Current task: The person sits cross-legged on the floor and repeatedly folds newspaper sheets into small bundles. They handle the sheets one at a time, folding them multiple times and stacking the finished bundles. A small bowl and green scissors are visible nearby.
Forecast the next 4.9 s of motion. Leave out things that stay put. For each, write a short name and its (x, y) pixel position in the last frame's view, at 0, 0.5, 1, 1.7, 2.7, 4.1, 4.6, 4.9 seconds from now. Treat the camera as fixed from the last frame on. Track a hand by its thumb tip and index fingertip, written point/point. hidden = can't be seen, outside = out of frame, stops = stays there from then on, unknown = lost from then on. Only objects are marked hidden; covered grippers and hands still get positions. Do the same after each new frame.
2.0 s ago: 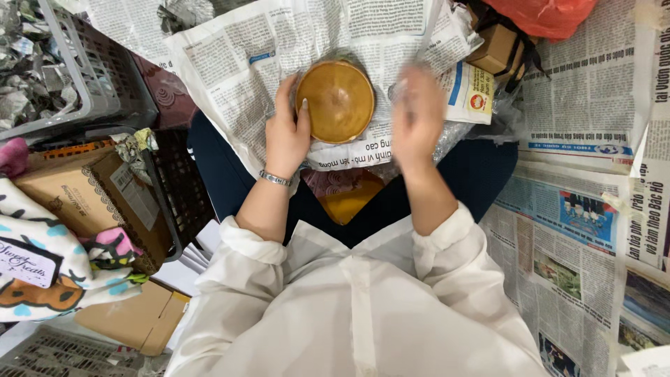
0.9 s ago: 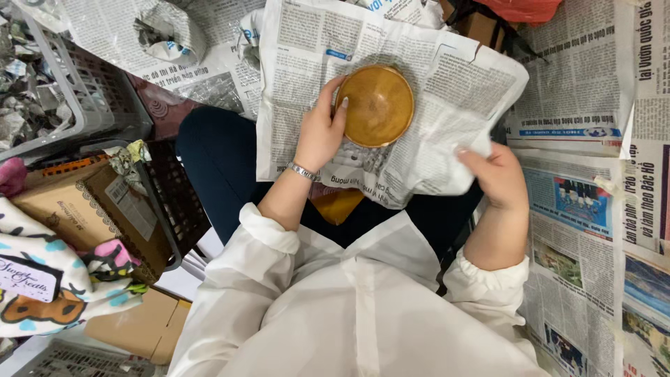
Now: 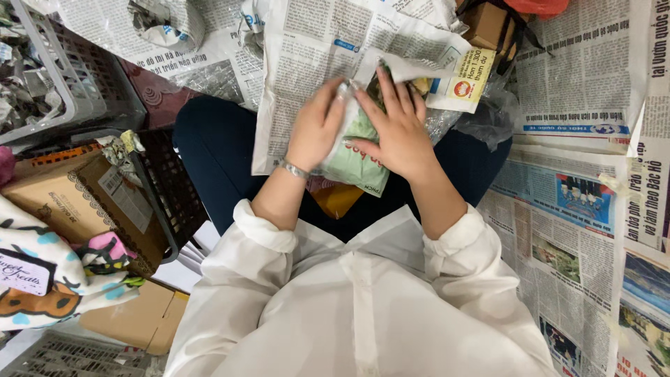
small yellow-brown bowl: (379, 96) (378, 92) (374, 99) (380, 94) (375, 94) (388, 86) stops
left hand: (345, 104)/(338, 78) (387, 154)/(376, 107) (379, 153)/(384, 114) (376, 151)/(388, 113) (392, 143)/(378, 104) (362, 167)/(376, 152) (384, 120)/(383, 116) (387, 106)/(385, 103)
right hand: (350, 147)/(357, 90) (416, 95)/(430, 65) (445, 38)/(451, 34) (434, 61)/(434, 75) (402, 115)/(400, 91) (405, 140)/(384, 117) (381, 154)/(384, 121) (376, 141)/(409, 112)

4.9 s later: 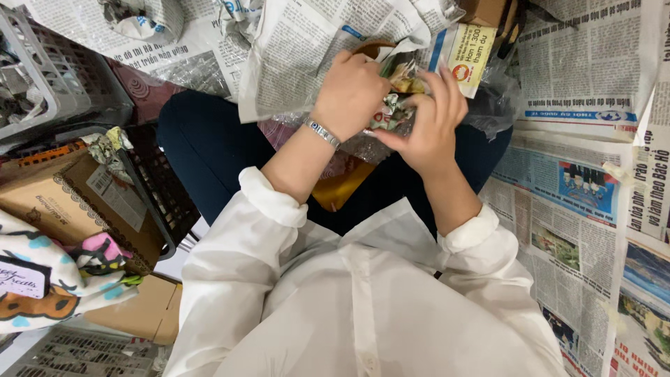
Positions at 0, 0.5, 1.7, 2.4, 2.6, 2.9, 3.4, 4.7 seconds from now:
newspaper sheet with green photo: (335, 50) (343, 62) (382, 76) (377, 77) (373, 71) (368, 65) (352, 105) (353, 111)
left hand: (379, 96)/(376, 93) (336, 122)/(326, 112) (358, 109)/(368, 81) (362, 104)/(353, 80) (358, 104)/(351, 78) (355, 84)/(317, 27) (351, 108)/(360, 81) (307, 70)/(330, 78)
right hand: (368, 134)/(402, 102) (375, 133)/(380, 118) (381, 134)/(377, 121) (370, 136)/(373, 123) (363, 141)/(369, 108) (368, 126)/(362, 104) (372, 135)/(363, 129) (387, 101)/(367, 84)

